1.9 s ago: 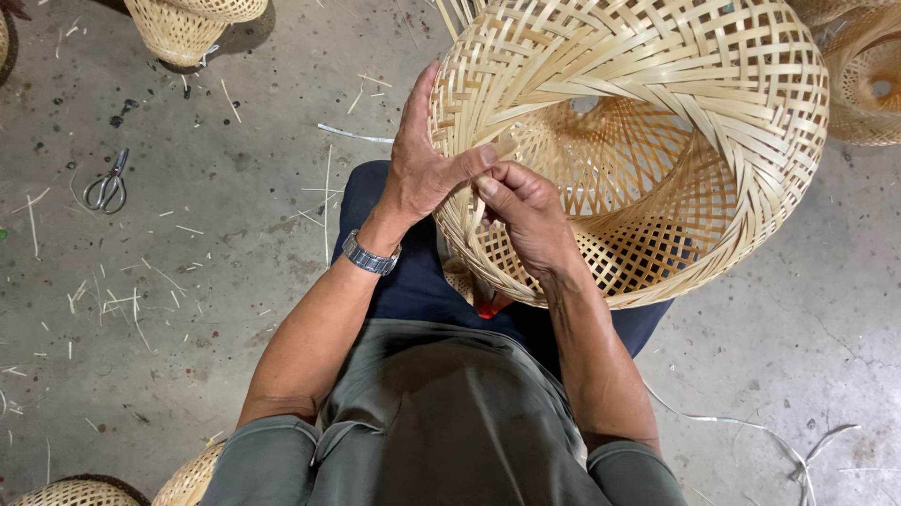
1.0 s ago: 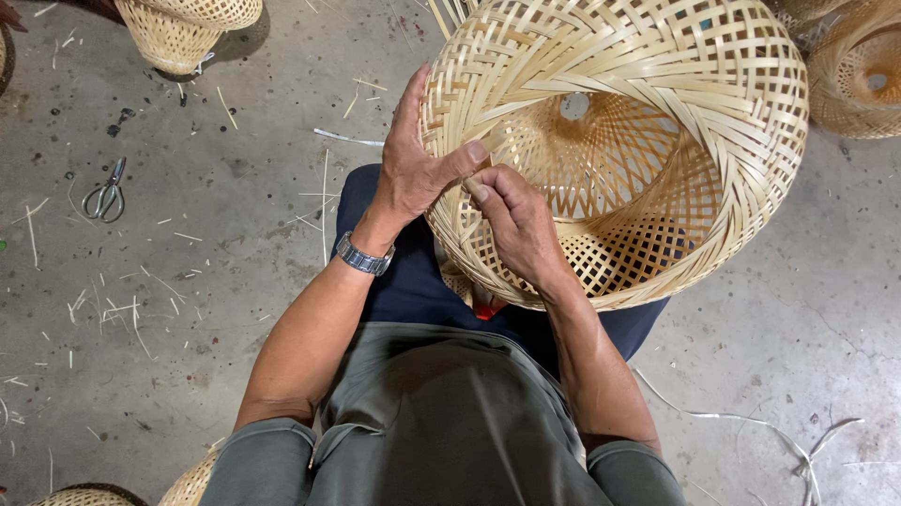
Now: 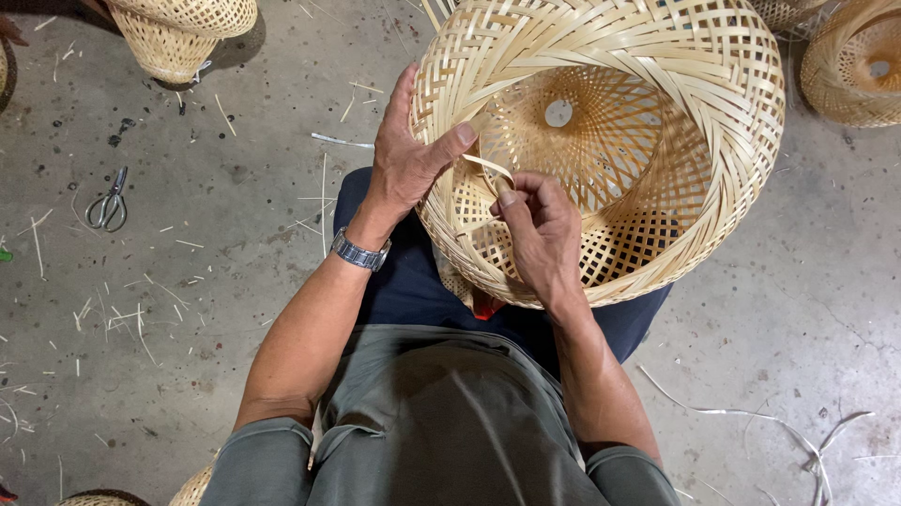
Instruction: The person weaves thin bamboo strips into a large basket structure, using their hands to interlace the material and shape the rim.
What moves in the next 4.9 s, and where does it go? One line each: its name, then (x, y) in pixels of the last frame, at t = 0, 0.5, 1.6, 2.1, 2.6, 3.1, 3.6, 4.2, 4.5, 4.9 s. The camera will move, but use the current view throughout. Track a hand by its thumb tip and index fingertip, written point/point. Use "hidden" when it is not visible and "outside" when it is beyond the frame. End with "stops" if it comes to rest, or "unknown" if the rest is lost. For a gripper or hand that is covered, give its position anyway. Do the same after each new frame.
large woven bamboo basket: (597, 141) (600, 145) (600, 145) (605, 144) (611, 152) (610, 155) stops
left hand: (465, 143)/(426, 63) (472, 146)/(420, 64) (490, 141)/(422, 57) (482, 156)/(423, 59) (481, 184)/(420, 64) (476, 178)/(418, 65) (443, 146)/(419, 66) (438, 149)/(420, 66) (438, 146)/(418, 64) (441, 156)/(415, 66)
right hand: (505, 193)/(504, 189) (494, 148)/(485, 159) (482, 182)/(479, 187) (474, 184)/(475, 191) (483, 184)/(482, 153) (495, 175)/(486, 146) (483, 181)/(465, 159) (466, 183)/(467, 158) (465, 184)/(457, 186) (453, 225)/(449, 178)

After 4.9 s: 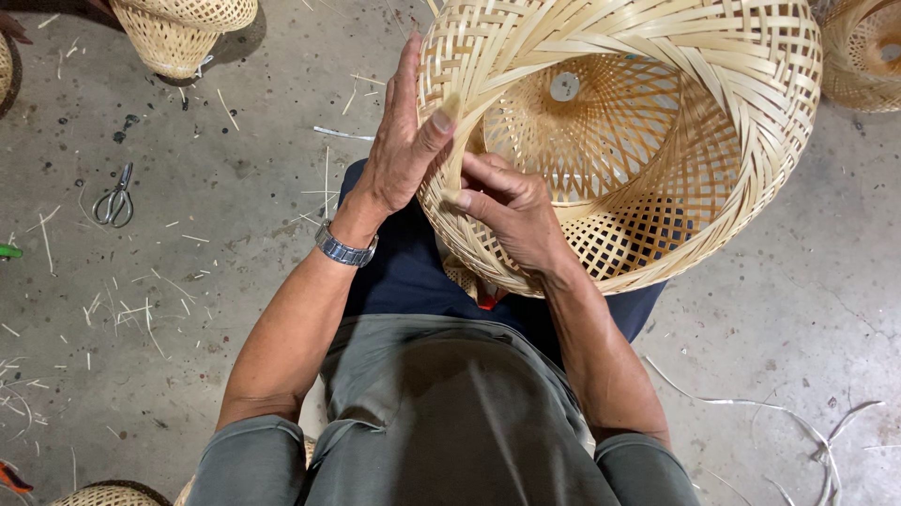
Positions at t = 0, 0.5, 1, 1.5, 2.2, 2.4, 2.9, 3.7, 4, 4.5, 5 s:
large woven bamboo basket: (617, 129) (621, 123) (613, 125) (641, 129) (586, 97) (577, 75) (534, 54) (544, 55) (523, 59) (522, 72) (525, 74)
left hand: (438, 130)/(411, 41) (474, 167)/(414, 42) (476, 160)/(403, 41) (466, 157)/(401, 52) (325, 162)/(250, 70) (297, 156)/(234, 72) (254, 152)/(225, 85) (276, 163)/(288, 109) (288, 165)/(327, 119) (301, 147)/(354, 136) (268, 106)/(305, 117)
right hand: (453, 202)/(447, 155) (461, 188)/(452, 165) (495, 165)/(471, 149) (453, 155)/(442, 152) (341, 146)/(315, 109) (334, 138)/(299, 93) (284, 167)/(257, 153) (269, 170)/(256, 137) unknown

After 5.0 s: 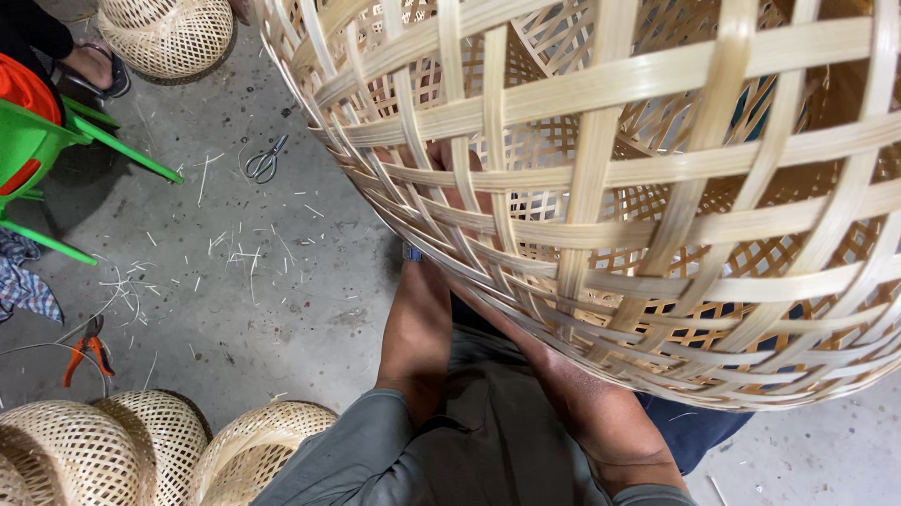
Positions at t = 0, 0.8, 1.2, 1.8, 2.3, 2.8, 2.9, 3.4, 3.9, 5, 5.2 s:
large woven bamboo basket: (612, 169) (616, 168) (617, 167) (625, 166) (642, 152) (676, 148) (682, 151) (698, 140) (672, 140) (639, 231) (634, 229)
left hand: (394, 143)/(417, 157) (419, 187)/(439, 168) (428, 186)/(442, 160) (421, 184)/(425, 143) (421, 184)/(415, 134) (428, 172)/(416, 113) (429, 173)/(417, 110) (444, 172)/(429, 105) (482, 168)/(438, 109) (571, 242)/(554, 139) (573, 242)/(556, 141)

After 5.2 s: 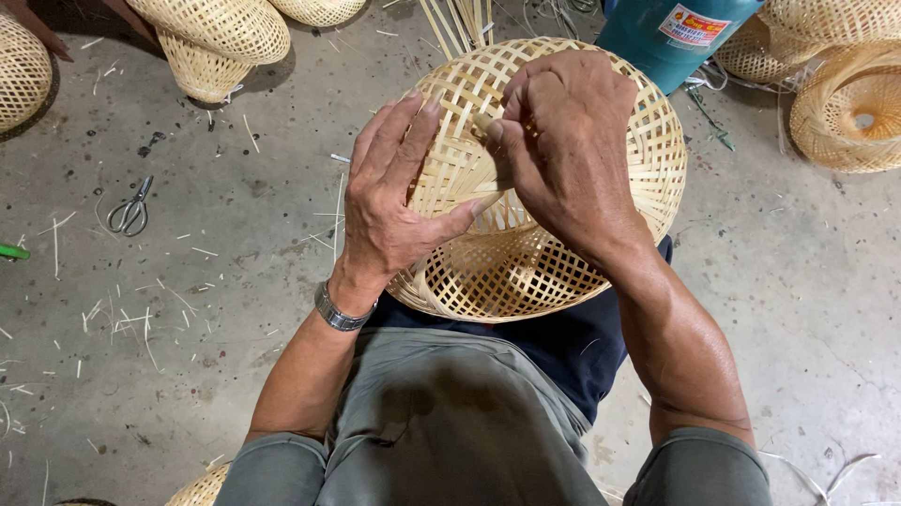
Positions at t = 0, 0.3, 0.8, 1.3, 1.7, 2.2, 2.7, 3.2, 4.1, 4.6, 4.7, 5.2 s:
large woven bamboo basket: (528, 180) (527, 179) (530, 181) (528, 187) (516, 191) (507, 206) (478, 190) (457, 169) (473, 199) (418, 151) (374, 149) (420, 185)
left hand: (477, 205)/(434, 107) (457, 194)/(431, 106) (485, 245)/(448, 119) (466, 224)/(429, 114) (443, 218)/(410, 99) (468, 193)/(433, 95) (470, 156)/(503, 129) (494, 180)/(521, 166) (515, 207)/(519, 185) (509, 198)/(518, 184) (450, 172)/(450, 158) (405, 151)/(407, 138)
right hand: (497, 129)/(524, 135) (506, 120)/(525, 127) (518, 119)/(534, 124) (523, 97)/(541, 97) (603, 141)/(633, 64) (611, 221)/(646, 149) (528, 251)/(602, 226) (569, 235)/(583, 198) (558, 246)/(596, 208) (626, 286)/(636, 256) (660, 303)/(655, 284) (503, 389)/(500, 397)

